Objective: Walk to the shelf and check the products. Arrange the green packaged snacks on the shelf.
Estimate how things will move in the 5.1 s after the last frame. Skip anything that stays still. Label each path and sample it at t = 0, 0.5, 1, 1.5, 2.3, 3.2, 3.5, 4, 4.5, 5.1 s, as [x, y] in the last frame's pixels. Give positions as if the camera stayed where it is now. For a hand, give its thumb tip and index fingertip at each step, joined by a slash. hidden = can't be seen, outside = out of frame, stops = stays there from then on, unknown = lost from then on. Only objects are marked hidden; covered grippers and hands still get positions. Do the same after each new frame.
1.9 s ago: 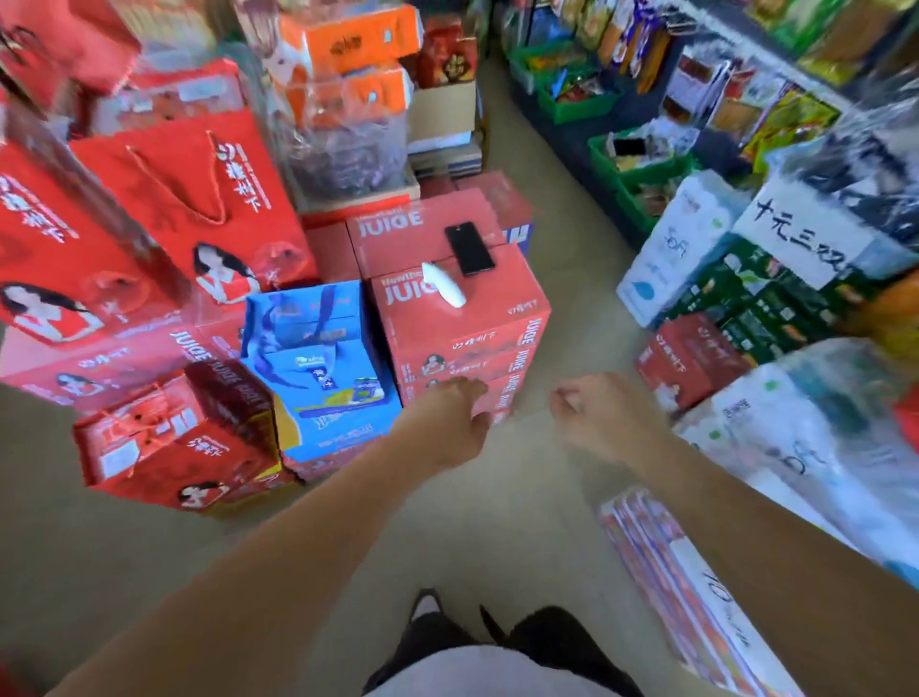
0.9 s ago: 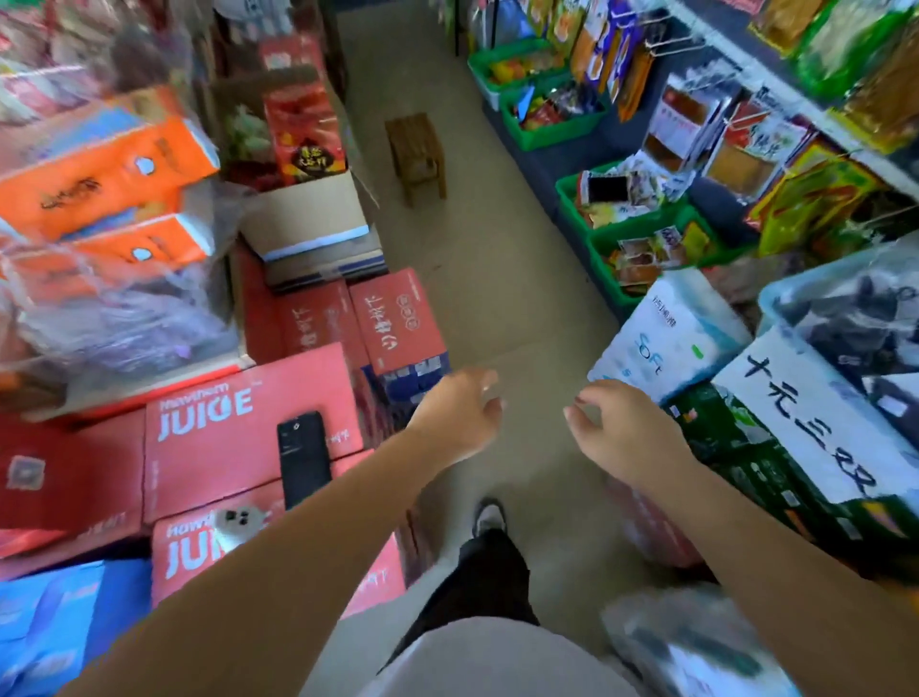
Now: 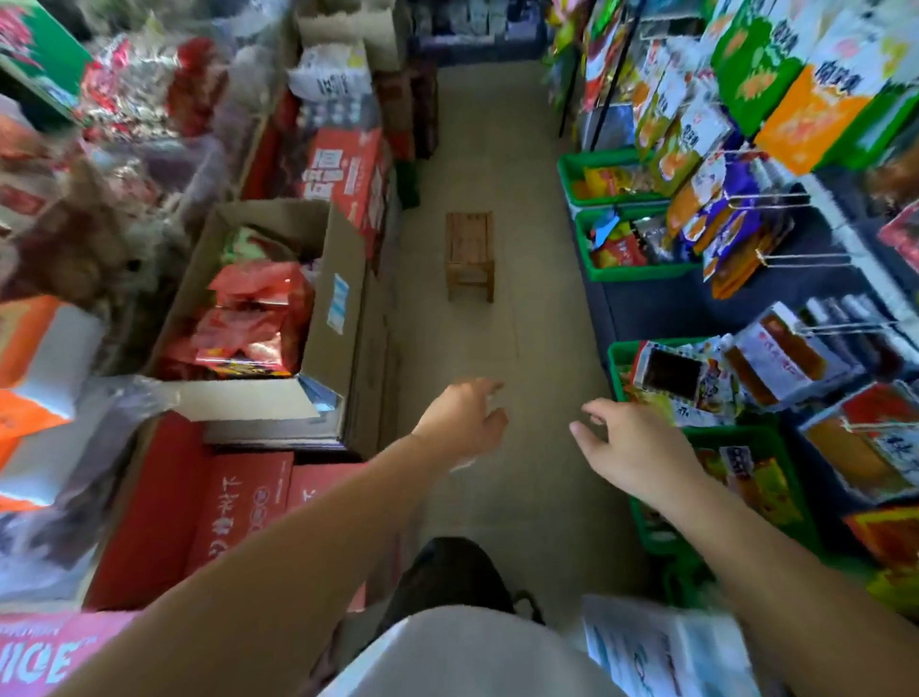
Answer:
green konjac snack bag: hidden [749, 15] [749, 15] [749, 15] [749, 15] [749, 15] [749, 15] [739, 19] [740, 22] [696, 6]
left hand: [500, 410]/[494, 380] [498, 223]/[489, 214] [555, 102]/[550, 106] [567, 37]/[559, 40] outside [715, 4]/outside [700, 4]/outside outside outside outside
right hand: [570, 422]/[582, 402] [557, 195]/[564, 204] [605, 75]/[610, 92] [618, 29]/[623, 47] outside [693, 14]/[697, 13] [691, 13]/[698, 10] [733, 7]/outside [756, 14]/[764, 6] [794, 5]/[808, 8]

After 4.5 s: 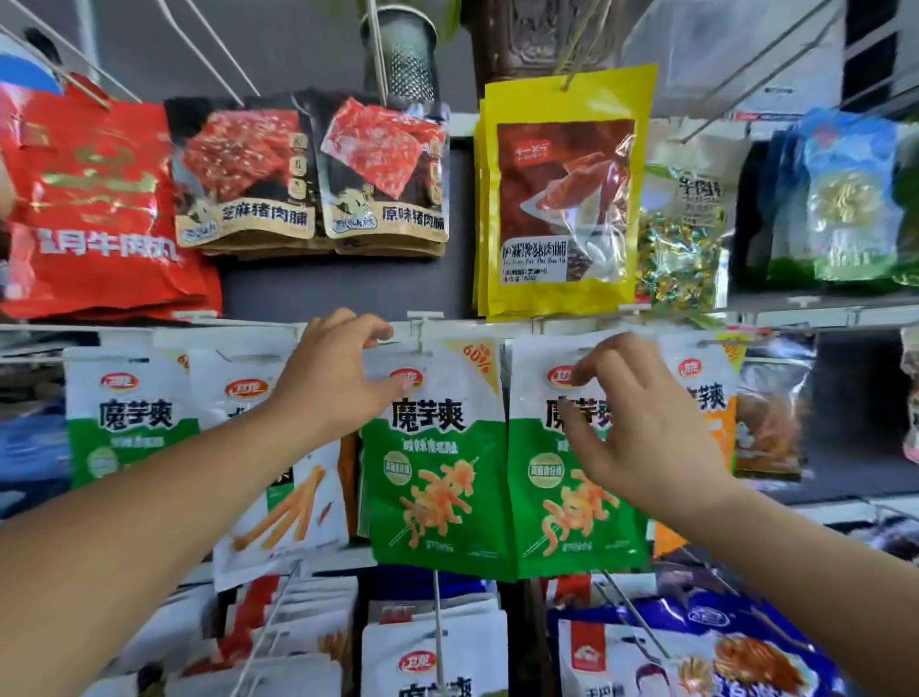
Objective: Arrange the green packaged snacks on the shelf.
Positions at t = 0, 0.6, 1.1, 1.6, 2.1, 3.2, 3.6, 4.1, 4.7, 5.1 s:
green konjac snack bag: [435, 453] [390, 478] [394, 560] outside outside outside outside outside hidden hidden
green konjac snack bag: [567, 467] [568, 460] [635, 525] [211, 605] [141, 526] [161, 594] [21, 565] [90, 542] [8, 495] [61, 474]
left hand: [415, 381]/[390, 334] [398, 338]/[408, 332] [408, 408]/[400, 401] outside outside outside outside outside/[7, 347] outside outside
right hand: [578, 395]/[587, 376] [585, 362]/[599, 358] [552, 376]/[570, 398] [166, 437]/[169, 452] [75, 401]/[82, 424] [88, 440]/[100, 457] outside [14, 388]/[30, 401] outside [23, 320]/[33, 345]

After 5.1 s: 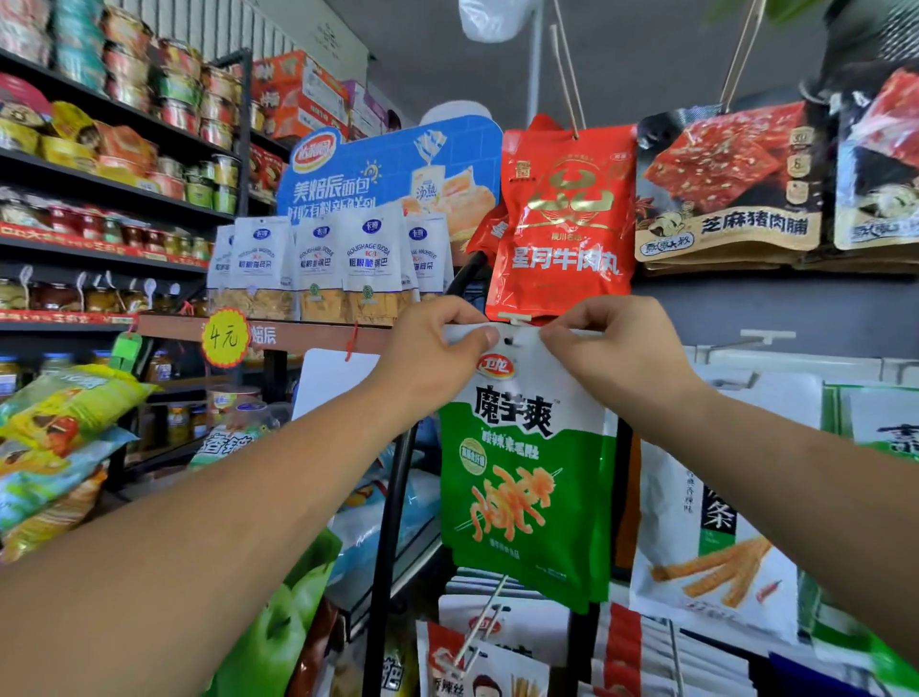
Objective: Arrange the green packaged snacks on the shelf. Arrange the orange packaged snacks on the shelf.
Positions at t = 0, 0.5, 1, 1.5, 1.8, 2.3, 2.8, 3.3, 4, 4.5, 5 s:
green konjac snack bag: [520, 460] [525, 467] [549, 458] stops
green bamboo shoot packet: [879, 460] [879, 460] [879, 460] [879, 460] outside outside outside stops
left hand: [490, 329]/[486, 335] [520, 406]/[512, 380] [594, 508]/[577, 451] outside/[877, 470] outside/[914, 479] outside outside outside outside outside outside
right hand: [551, 325]/[554, 348] [595, 365]/[602, 350] [683, 505]/[692, 518] outside outside outside outside outside unknown

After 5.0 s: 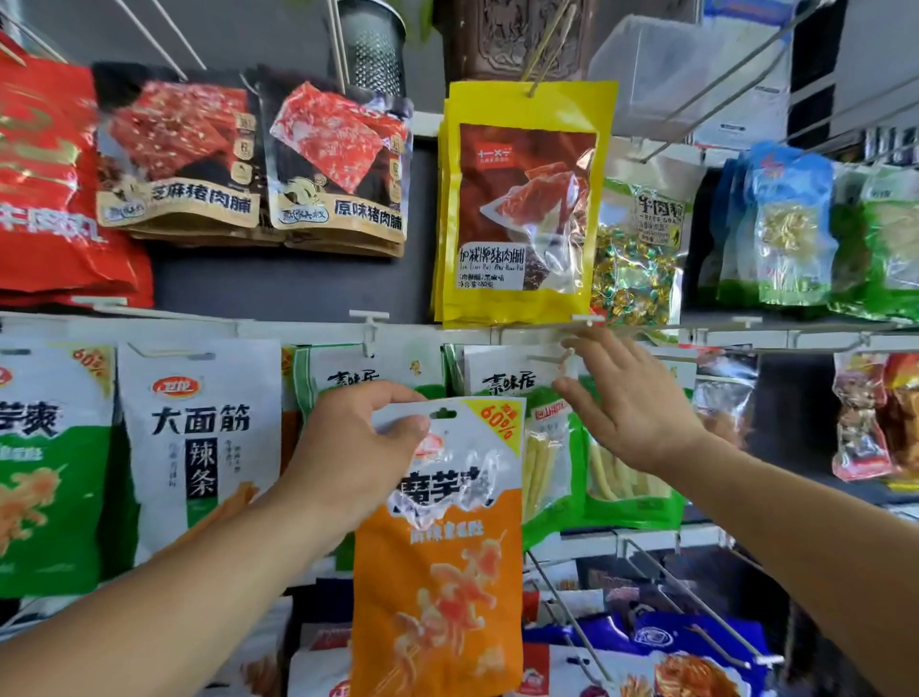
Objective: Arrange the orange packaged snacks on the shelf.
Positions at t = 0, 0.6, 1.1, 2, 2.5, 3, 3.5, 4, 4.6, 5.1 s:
orange konjac snack bag: [439, 546] [447, 520] [464, 538] [678, 611] [676, 558] [570, 570] [335, 599] [165, 603] [200, 635] [465, 604]
green bamboo shoot packet: [543, 446] [548, 449] [594, 467] [766, 530] [721, 447] [665, 433] [639, 424] stops
green bamboo shoot packet: [366, 377] [366, 377] [366, 377] [366, 377] [366, 377] [366, 377] [366, 377] [370, 459] [384, 462] [693, 549]
left hand: [422, 407]/[424, 394] [431, 405]/[439, 393] [446, 407]/[453, 401] [610, 408]/[584, 403] [616, 408]/[600, 402] [513, 427]/[521, 421] [327, 426]/[327, 421] [210, 418]/[213, 412] [254, 405]/[250, 409] [448, 411]/[451, 409]
right hand: [559, 376]/[570, 347] [550, 358]/[548, 356] [579, 356]/[559, 354] [754, 381]/[755, 392] [736, 336]/[733, 351] [689, 354]/[717, 347] [443, 394]/[450, 373] [388, 348]/[390, 345] [418, 295]/[420, 292] [625, 398]/[636, 409]

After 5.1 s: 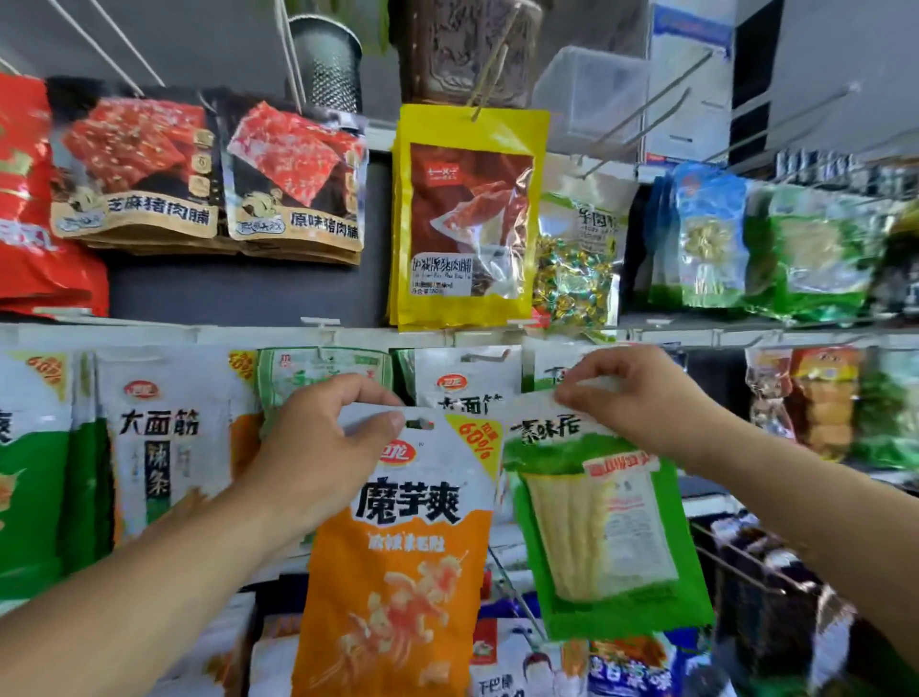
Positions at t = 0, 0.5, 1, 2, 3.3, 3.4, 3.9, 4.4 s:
orange konjac snack bag: [399, 560] [490, 509] [490, 513] [477, 521] outside outside outside outside
green bamboo shoot packet: [600, 514] [651, 439] [640, 444] [609, 426] hidden hidden hidden hidden
left hand: [398, 406]/[400, 404] [482, 390]/[484, 385] [485, 390]/[487, 388] [470, 412]/[474, 409] outside outside outside outside
right hand: [555, 391]/[563, 401] [646, 342]/[651, 353] [639, 345]/[646, 351] [586, 440]/[590, 402] outside/[51, 508] outside/[5, 505] [114, 411]/[150, 451] [143, 406]/[210, 377]

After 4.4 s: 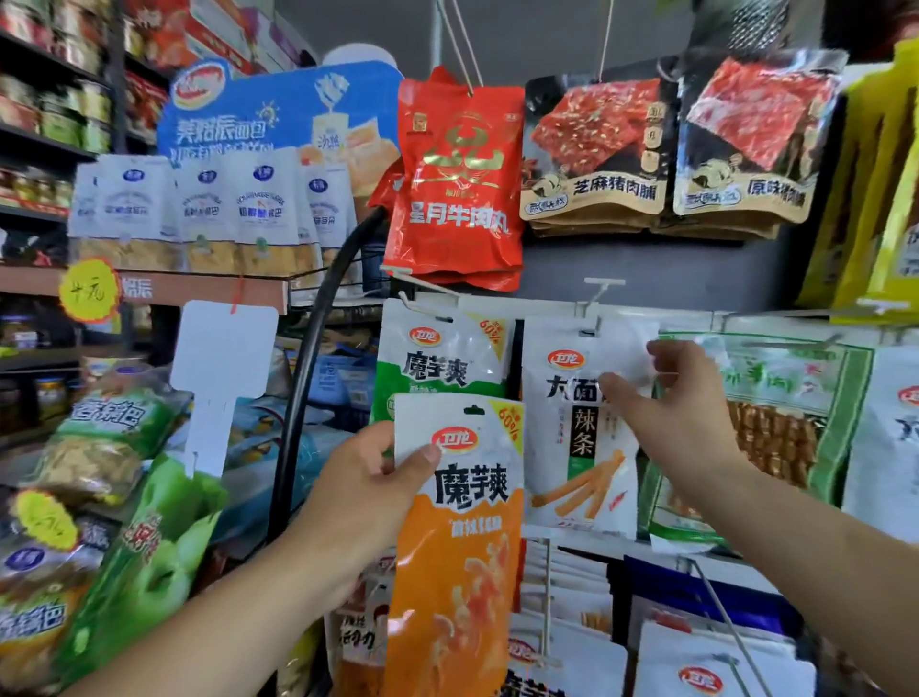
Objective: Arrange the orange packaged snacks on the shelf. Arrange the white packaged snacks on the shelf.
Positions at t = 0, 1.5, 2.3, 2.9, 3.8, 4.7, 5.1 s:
orange konjac snack bag: [457, 546] [735, 532] [651, 505] [615, 460] [611, 418] stops
white spicy strip bag: [582, 427] [574, 441] [400, 509] [503, 506] outside [856, 586] [914, 621]
white spicy strip bag: [887, 438] [887, 438] [887, 438] [887, 438] [887, 438] outside outside
left hand: [432, 440]/[442, 426] [570, 342]/[573, 341] [453, 383]/[437, 367] [512, 356]/[512, 351] [918, 468]/outside [848, 462]/[855, 463] [902, 482]/outside
right hand: [596, 375]/[636, 354] [730, 400]/[730, 400] [645, 349]/[648, 361] [602, 323]/[614, 337] outside outside outside

